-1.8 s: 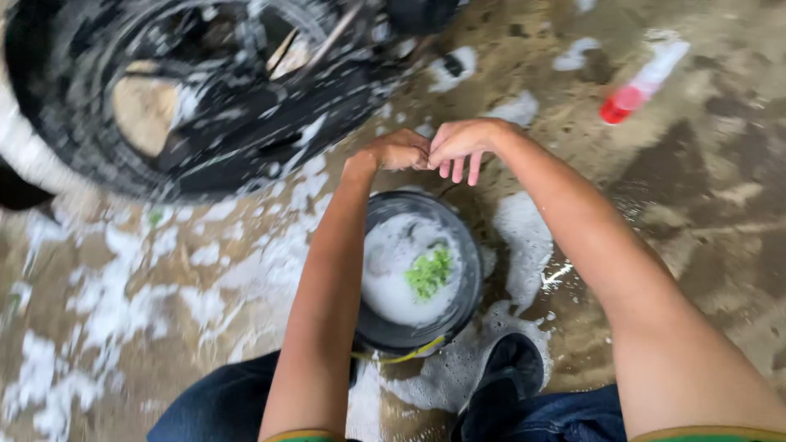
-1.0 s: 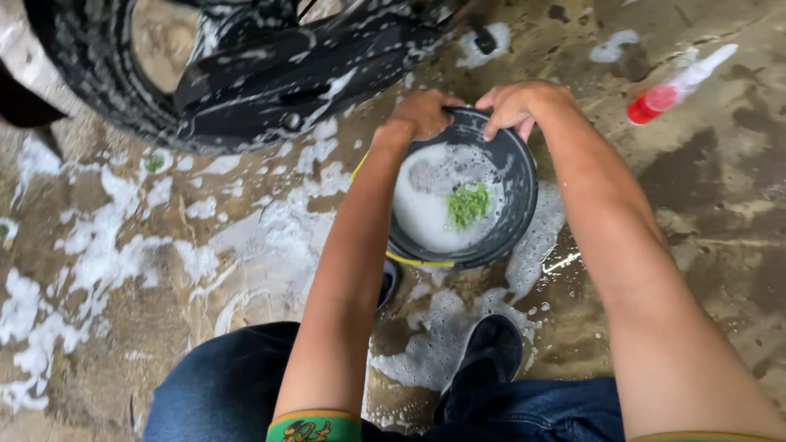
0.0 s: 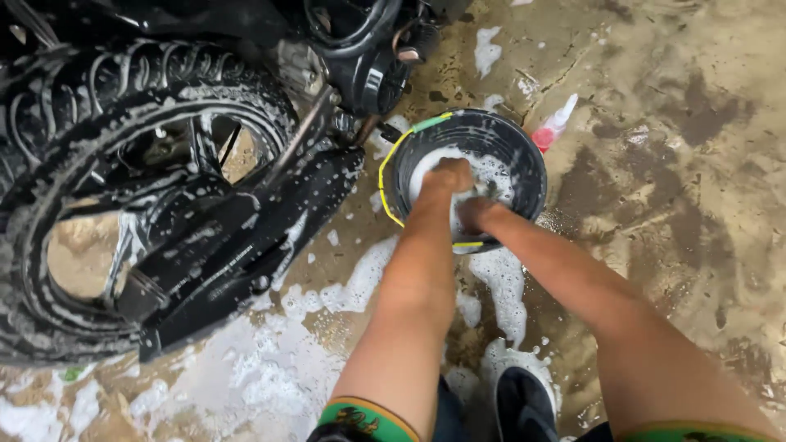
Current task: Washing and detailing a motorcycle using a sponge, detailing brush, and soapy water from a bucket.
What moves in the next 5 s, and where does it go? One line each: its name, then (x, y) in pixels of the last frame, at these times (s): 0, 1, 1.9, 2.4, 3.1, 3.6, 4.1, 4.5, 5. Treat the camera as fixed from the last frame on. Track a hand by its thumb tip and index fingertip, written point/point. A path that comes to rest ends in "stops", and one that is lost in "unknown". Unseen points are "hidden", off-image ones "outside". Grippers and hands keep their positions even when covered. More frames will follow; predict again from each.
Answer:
green chenille sponge: (485, 241) (312, 48) outside (365, 9) (372, 31) (374, 54) (344, 6) (326, 1) (340, 50)
left hand: (463, 184)/(459, 181) (424, 64)/(437, 59) (348, 40)/outside (374, 88)/(389, 54) (387, 88)/(389, 59) (382, 92)/(373, 81) (352, 92)/(337, 53) (343, 51)/outside (334, 92)/(348, 46)
right hand: (450, 221)/(462, 207) (381, 104)/(376, 93) (368, 5)/outside (347, 109)/(371, 70) (416, 63)/(427, 57) (416, 62)/(422, 42) (378, 50)/outside (365, 77)/(359, 33) (359, 112)/(348, 97)

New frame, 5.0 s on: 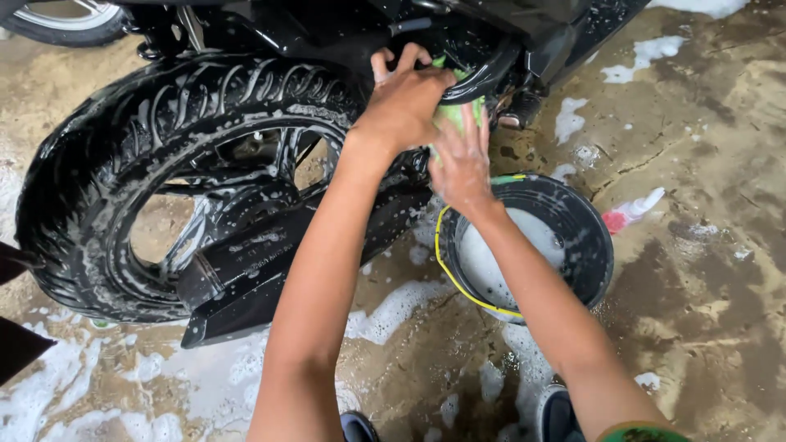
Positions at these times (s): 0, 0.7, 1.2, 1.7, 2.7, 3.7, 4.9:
green chenille sponge: (459, 108) (493, 89) (487, 140) (477, 125) (396, 156) (301, 208) (288, 176)
left hand: (421, 126)/(449, 87) (450, 108)/(469, 94) (460, 165)/(450, 159) (466, 169)/(475, 154) (333, 168)/(312, 182) (237, 191)/(230, 205) (238, 218)/(217, 215)
right hand: (437, 150)/(432, 133) (501, 79)/(523, 47) (493, 140)/(488, 135) (477, 135)/(480, 128) (401, 147)/(403, 149) (300, 237)/(292, 222) (287, 200)/(282, 188)

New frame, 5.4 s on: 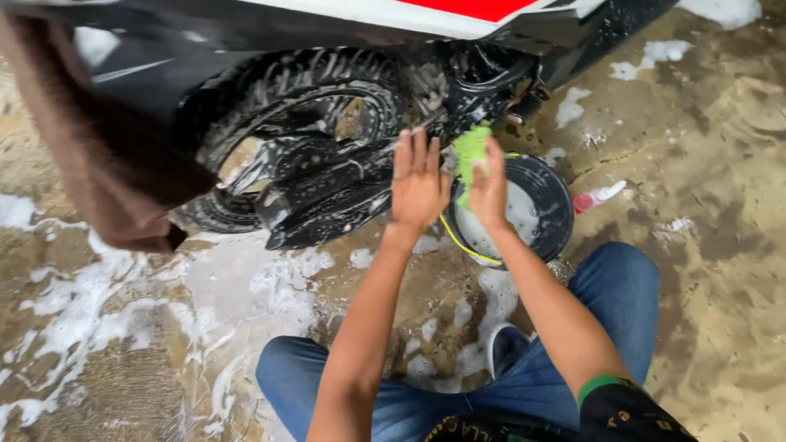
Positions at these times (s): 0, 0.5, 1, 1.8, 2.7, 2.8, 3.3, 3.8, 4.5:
green chenille sponge: (472, 153) (502, 238) (448, 115) (364, 54) (433, 87) (431, 89) (456, 82) (431, 85) (366, 70)
left hand: (444, 172)/(433, 138) (475, 247)/(470, 249) (414, 112)/(426, 102) (362, 63)/(340, 34) (443, 108)/(410, 90) (439, 111)/(413, 92) (441, 100)/(432, 90) (442, 90)/(420, 101) (358, 110)/(351, 91)
right hand: (477, 162)/(486, 137) (485, 229)/(489, 218) (437, 120)/(461, 85) (375, 67)/(368, 51) (430, 117)/(418, 88) (433, 117)/(423, 95) (435, 133)/(440, 103) (435, 134)/(426, 104) (409, 71)/(376, 67)

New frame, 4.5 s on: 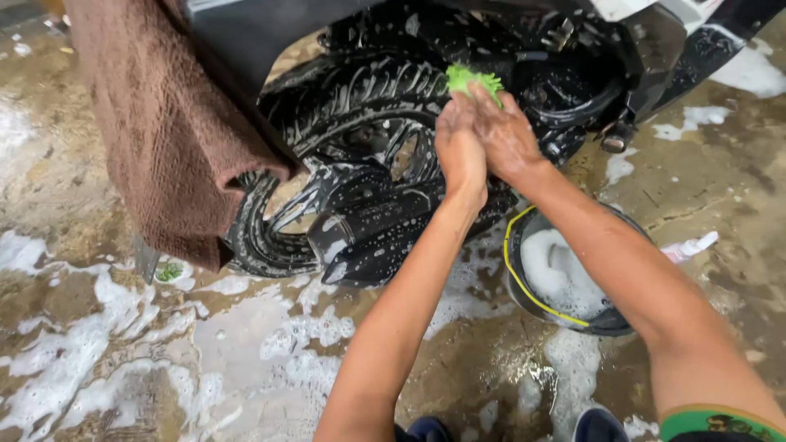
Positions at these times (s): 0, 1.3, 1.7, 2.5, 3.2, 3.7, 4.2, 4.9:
green chenille sponge: (474, 85) (488, 97) (578, 56) (610, 63) (498, 44) (363, 45) (610, 54) (542, 101)
left hand: (472, 117)/(456, 104) (468, 88)/(486, 80) (572, 72)/(571, 42) (587, 80)/(573, 45) (466, 59)/(433, 32) (333, 44)/(328, 38) (590, 68)/(585, 44) (529, 148)/(516, 129)
right hand: (511, 94)/(476, 88) (507, 152)/(502, 106) (572, 92)/(571, 72) (655, 64)/(618, 40) (539, 54)/(535, 52) (412, 25)/(390, 18) (625, 62)/(617, 50) (539, 115)/(549, 87)

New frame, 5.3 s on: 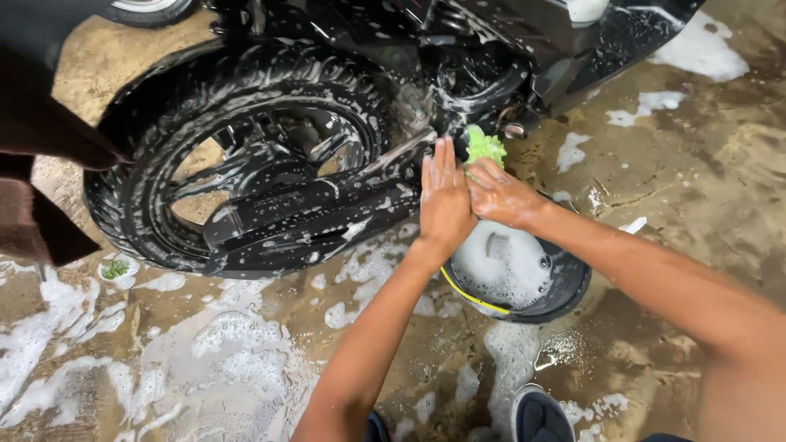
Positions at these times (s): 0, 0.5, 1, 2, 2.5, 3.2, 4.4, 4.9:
green chenille sponge: (484, 147) (502, 189) (501, 236) (402, 93) (395, 114) (443, 106) (390, 118) (436, 108)
left hand: (461, 197)/(456, 164) (480, 223)/(474, 194) (472, 273)/(467, 277) (398, 167)/(406, 156) (403, 162)/(393, 156) (397, 169)/(387, 161) (398, 166)/(389, 158) (390, 165)/(388, 161)
right hand: (466, 190)/(464, 186) (481, 220)/(474, 203) (474, 253)/(465, 242) (412, 127)/(391, 107) (409, 121)/(410, 123) (400, 118)/(404, 115) (396, 146)/(394, 122) (394, 118)/(395, 105)

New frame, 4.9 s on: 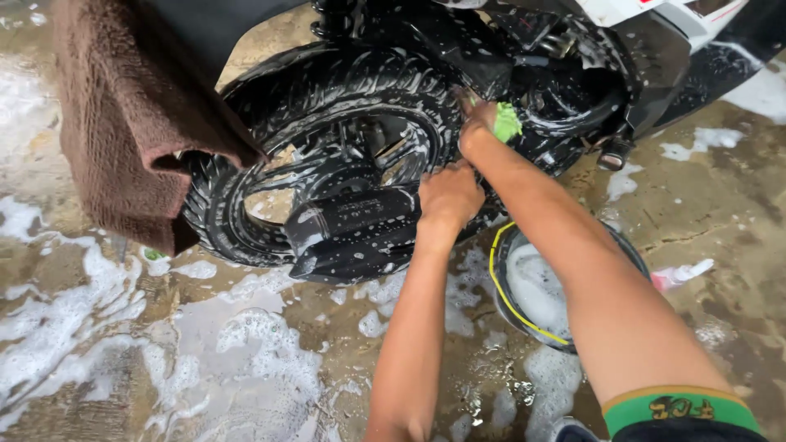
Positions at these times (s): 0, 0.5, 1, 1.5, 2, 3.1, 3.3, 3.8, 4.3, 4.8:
black bucket with yellow handle: (565, 285) (565, 285) (565, 285) (565, 285) (565, 285) (565, 285) (570, 279) (575, 282) (586, 297) (586, 297)
green chenille sponge: (504, 122) (505, 112) (515, 137) (516, 211) (512, 202) (499, 237) (524, 209) (606, 212) (535, 276) (588, 240)
left hand: (466, 180)/(458, 173) (464, 182)/(455, 174) (472, 182)/(462, 172) (487, 198)/(481, 164) (488, 266)/(490, 246) (525, 246)/(487, 235) (535, 248)/(494, 228) (521, 261)/(500, 220) (546, 260)/(530, 242) (571, 209)/(574, 203)
right hand: (459, 127)/(459, 113) (474, 118)/(468, 100) (490, 136)/(476, 149) (518, 214)/(518, 183) (511, 211)/(514, 200) (507, 230)/(508, 230) (548, 201)/(541, 208) (611, 171)/(602, 186) (521, 284)/(529, 276) (581, 221)/(575, 210)

